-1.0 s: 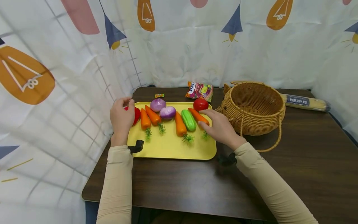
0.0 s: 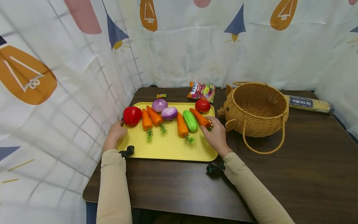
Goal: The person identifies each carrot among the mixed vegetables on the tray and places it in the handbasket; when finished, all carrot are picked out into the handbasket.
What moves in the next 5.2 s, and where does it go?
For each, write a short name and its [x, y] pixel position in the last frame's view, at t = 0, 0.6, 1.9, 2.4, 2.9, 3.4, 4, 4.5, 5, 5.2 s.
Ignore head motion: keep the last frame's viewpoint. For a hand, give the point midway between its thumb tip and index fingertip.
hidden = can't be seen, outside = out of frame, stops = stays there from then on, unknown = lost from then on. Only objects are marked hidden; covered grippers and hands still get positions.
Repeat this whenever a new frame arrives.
orange toy carrot: [201, 119] [199, 118] [201, 97] [218, 88] [240, 84] [259, 85] [266, 93] [255, 96] [255, 96] [253, 97]
right hand: [198, 122] [197, 121] [203, 101] [224, 92] [248, 87] [268, 87] [273, 92] [263, 92] [259, 91] [257, 92]

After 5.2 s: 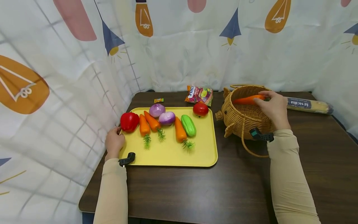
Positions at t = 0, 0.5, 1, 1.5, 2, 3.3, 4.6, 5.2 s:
orange toy carrot: [250, 100] [249, 113] stops
orange toy carrot: [180, 129] [180, 129] [180, 129] [180, 129] [180, 129] [179, 128] [182, 128] [185, 120]
right hand: [254, 95] [255, 93] [246, 89] [213, 96] [182, 117] [170, 134] [178, 131] [184, 123]

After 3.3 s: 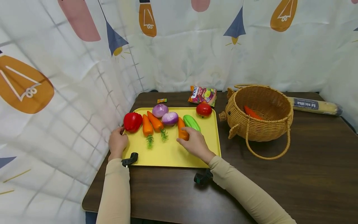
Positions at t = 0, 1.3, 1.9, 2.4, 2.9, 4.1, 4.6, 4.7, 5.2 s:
orange toy carrot: [182, 129] [185, 129] [188, 120] [193, 111] [202, 101] [250, 87] [266, 93] [268, 95] [265, 99]
right hand: [173, 134] [181, 131] [187, 124] [193, 116] [202, 106] [254, 89] [271, 92] [273, 94] [270, 98]

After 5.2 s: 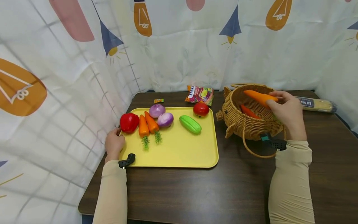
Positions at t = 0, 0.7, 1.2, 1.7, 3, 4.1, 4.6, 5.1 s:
orange toy carrot: [261, 98] [252, 101] [244, 108] hidden hidden hidden hidden hidden
right hand: [266, 97] [255, 98] [248, 97] [247, 95] [187, 114] [148, 130] [148, 127] [145, 126]

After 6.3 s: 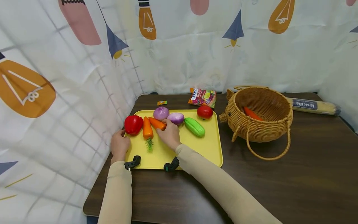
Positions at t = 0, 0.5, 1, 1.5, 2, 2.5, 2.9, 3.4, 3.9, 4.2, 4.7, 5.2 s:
orange toy carrot: [157, 124] [157, 119] [169, 113] [186, 108] [196, 105] [219, 93] [236, 91] [252, 92] [262, 92] [266, 95] [262, 97] [256, 99]
right hand: [153, 126] [155, 122] [170, 116] [188, 110] [199, 106] [227, 93] [244, 91] [262, 92] [273, 93] [275, 95] [269, 96] [263, 96]

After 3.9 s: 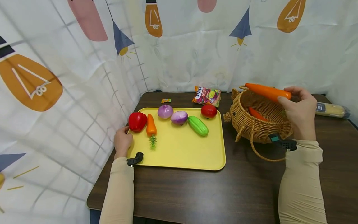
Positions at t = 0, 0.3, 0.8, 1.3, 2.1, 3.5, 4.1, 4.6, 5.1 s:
orange toy carrot: [269, 93] [272, 95] [268, 97] [262, 99] [255, 114] stops
right hand: [279, 93] [282, 96] [276, 96] [270, 96] [262, 99] [188, 119] [159, 132] [144, 128] [142, 130]

